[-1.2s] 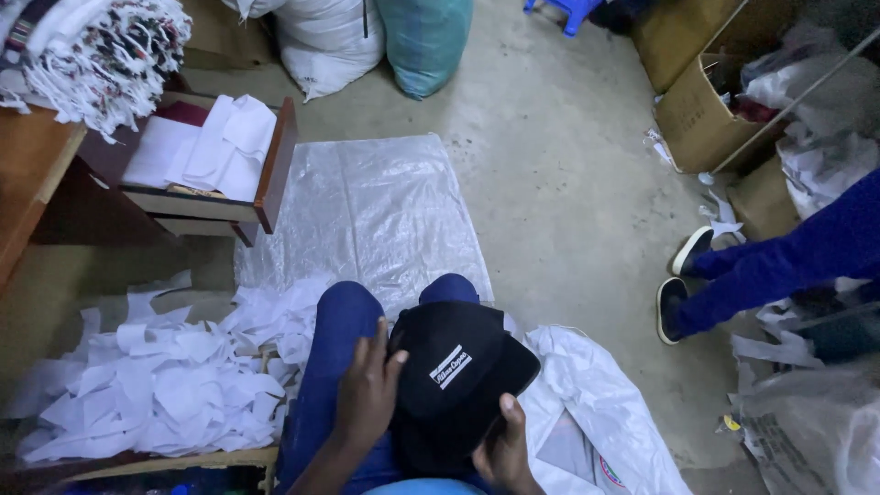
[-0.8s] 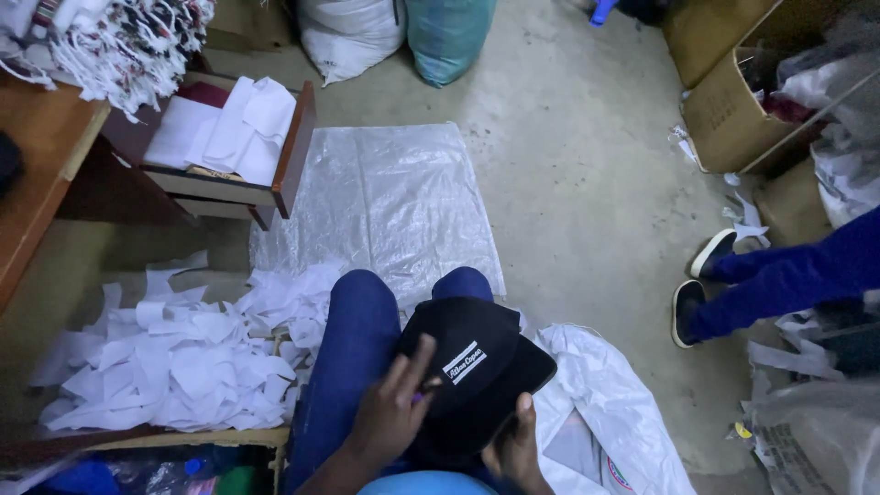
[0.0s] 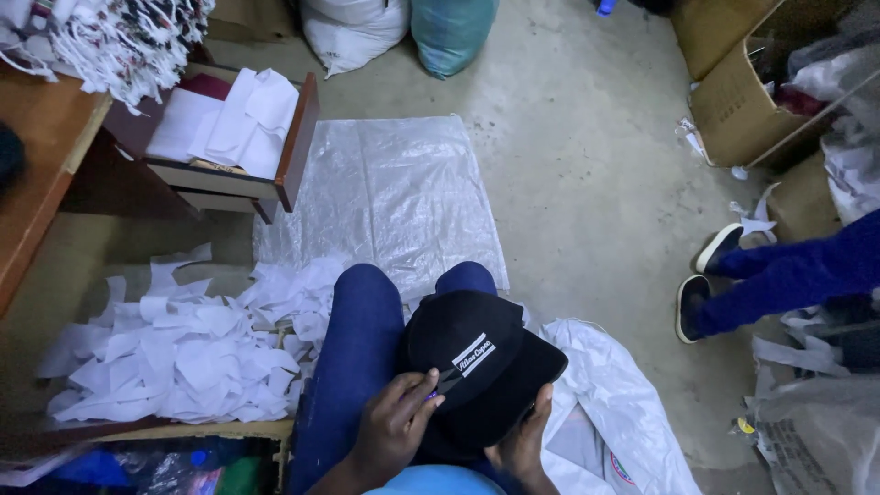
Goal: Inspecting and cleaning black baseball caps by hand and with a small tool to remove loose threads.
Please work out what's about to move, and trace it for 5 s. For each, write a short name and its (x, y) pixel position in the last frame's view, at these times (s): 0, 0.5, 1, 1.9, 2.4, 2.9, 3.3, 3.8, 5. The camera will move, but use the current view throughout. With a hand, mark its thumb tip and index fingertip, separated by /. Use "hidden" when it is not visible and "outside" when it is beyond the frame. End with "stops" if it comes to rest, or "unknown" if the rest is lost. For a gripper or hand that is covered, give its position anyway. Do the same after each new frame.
black baseball cap with white logo: (478, 364) (476, 368) (474, 363) (473, 364) (472, 365) (472, 368) (466, 375) stops
small purple thread snips: (440, 389) (441, 391) (437, 392) (439, 383) (434, 379) (430, 382) (421, 368) stops
left hand: (436, 402)/(436, 375) (440, 404)/(437, 376) (437, 405)/(436, 378) (433, 395)/(438, 374) (428, 391)/(430, 370) (428, 393)/(428, 367) (428, 388)/(441, 360) (440, 385)/(440, 358) (438, 378)/(442, 360)
right hand: (505, 414)/(532, 377) (548, 394)/(509, 356) (547, 392)/(507, 359) (545, 385)/(504, 352) (518, 399)/(510, 364) (513, 402)/(508, 369) (516, 405)/(494, 365) stops

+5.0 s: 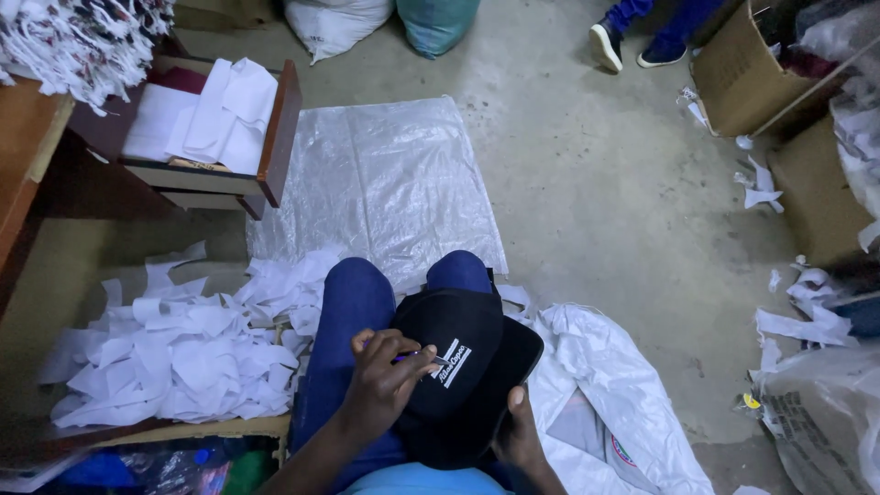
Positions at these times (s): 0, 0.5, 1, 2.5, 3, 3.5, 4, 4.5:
small purple thread snips: (411, 356) (414, 368) (432, 371) (426, 364) (431, 363) (430, 363) (432, 363) (401, 417)
left hand: (433, 370)/(436, 352) (442, 381)/(438, 354) (447, 387)/(440, 361) (436, 384)/(435, 360) (442, 386)/(442, 354) (431, 382)/(434, 358) (428, 381)/(435, 356) (433, 414)/(454, 380)
right hand: (515, 392)/(496, 353) (495, 425)/(483, 373) (477, 418)/(479, 364) (462, 428)/(474, 371) (464, 424)/(477, 371) (460, 430)/(477, 368) (463, 429)/(476, 367) (505, 407)/(489, 369)

